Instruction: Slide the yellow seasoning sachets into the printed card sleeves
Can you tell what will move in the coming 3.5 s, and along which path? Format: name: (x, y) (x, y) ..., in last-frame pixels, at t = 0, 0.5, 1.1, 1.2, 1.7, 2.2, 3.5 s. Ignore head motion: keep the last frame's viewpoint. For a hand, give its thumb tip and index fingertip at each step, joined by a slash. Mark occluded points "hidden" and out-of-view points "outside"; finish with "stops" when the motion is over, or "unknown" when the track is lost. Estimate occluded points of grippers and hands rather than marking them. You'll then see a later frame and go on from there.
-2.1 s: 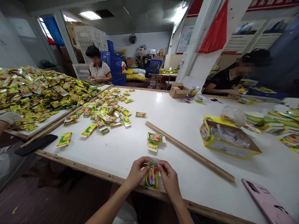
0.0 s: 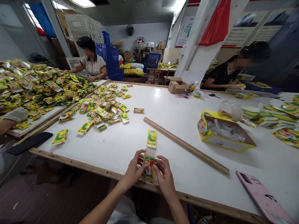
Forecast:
yellow-green card sleeve packet: (149, 167) (148, 170) (149, 170) (149, 170) (152, 173) hidden hidden
yellow-green card sleeve packet: (151, 139) (151, 139) (151, 139) (151, 139) (151, 139) (153, 137) (159, 173)
left hand: (148, 164)/(146, 151) (149, 160)/(149, 155) (149, 157)/(150, 156) (149, 157)/(150, 157) (151, 163)/(151, 158) (150, 145)/(155, 142) (157, 161)/(156, 160)
right hand: (155, 164)/(157, 157) (153, 160)/(154, 157) (152, 157)/(152, 158) (153, 157)/(152, 158) (157, 163)/(155, 162) (204, 190)/(202, 188) (160, 163)/(159, 161)

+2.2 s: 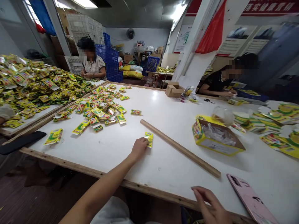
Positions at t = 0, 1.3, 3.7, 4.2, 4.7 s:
yellow-green card sleeve packet: (149, 139) (153, 174) hidden hidden hidden
long wooden stick: (179, 147) (179, 147) (179, 147) (155, 98) (134, 91)
left hand: (146, 147)/(151, 144) (152, 164)/(152, 162) (91, 141)/(84, 140) (80, 129)/(68, 131) (73, 110)/(72, 112)
right hand: (197, 192)/(195, 191) (155, 165)/(154, 163) unknown

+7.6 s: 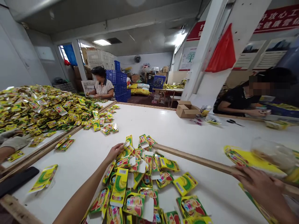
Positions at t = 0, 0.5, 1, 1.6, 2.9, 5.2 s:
long wooden stick: (220, 167) (246, 188) (276, 219) outside outside (201, 176)
pile of yellow-green card sleeve packets: (138, 182) (139, 200) stops
yellow-green card sleeve packet: hidden hidden (140, 212) outside outside hidden
left hand: (123, 146)/(125, 144) (134, 169)/(141, 149) (142, 222)/(140, 196) outside outside unknown
right hand: (233, 172)/(232, 168) (282, 197)/(271, 181) (289, 217)/(292, 217) outside outside (214, 188)/(211, 181)

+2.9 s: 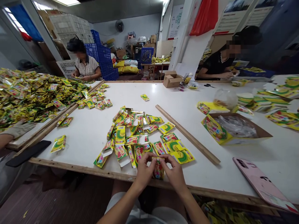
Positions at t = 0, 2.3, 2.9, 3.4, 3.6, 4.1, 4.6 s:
long wooden stick: (186, 134) (179, 123) (197, 148) stops
yellow-green card sleeve packet: (159, 149) (159, 149) (159, 149) (159, 149) (159, 153) (159, 170) (159, 167)
right hand: (160, 158)/(159, 158) (186, 127)/(185, 124) (202, 159)/(203, 157) (170, 159)/(176, 167) (160, 159)/(165, 167) (163, 165)/(164, 157) (164, 160)/(163, 154)

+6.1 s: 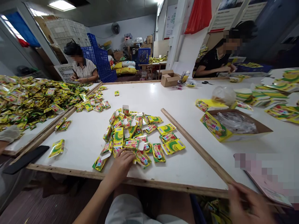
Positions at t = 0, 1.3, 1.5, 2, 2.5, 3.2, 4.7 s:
yellow-green card sleeve packet: (133, 156) (156, 170) (156, 170) (156, 170) (156, 171) (158, 171) hidden
yellow-green card sleeve packet: (132, 144) (132, 144) (132, 144) (132, 144) (132, 144) (132, 144) (140, 140)
left hand: (131, 161)/(138, 158) (154, 162)/(156, 162) (154, 160)/(155, 158) (154, 159)/(156, 158) (154, 162)/(156, 160) (155, 160)/(156, 161) (145, 147)/(141, 132)

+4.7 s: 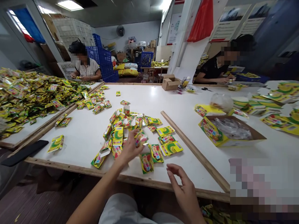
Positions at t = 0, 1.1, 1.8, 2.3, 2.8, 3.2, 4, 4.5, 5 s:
yellow-green card sleeve packet: (140, 139) (145, 167) (141, 167) (141, 167) hidden hidden hidden hidden hidden
yellow-green card sleeve packet: (146, 162) (146, 162) (146, 162) (146, 162) (162, 167) (157, 168) (147, 169) (147, 170) hidden
left hand: (144, 146)/(141, 132) (144, 163)/(143, 158) (141, 158)/(143, 157) (141, 158)/(142, 158) (158, 164)/(156, 153) (154, 165)/(154, 154) (147, 160)/(148, 160) (147, 160)/(148, 159) (153, 164)/(155, 157)
right hand: (168, 171)/(167, 166) (149, 159)/(149, 157) (145, 158)/(143, 158) (144, 159)/(143, 159) unknown

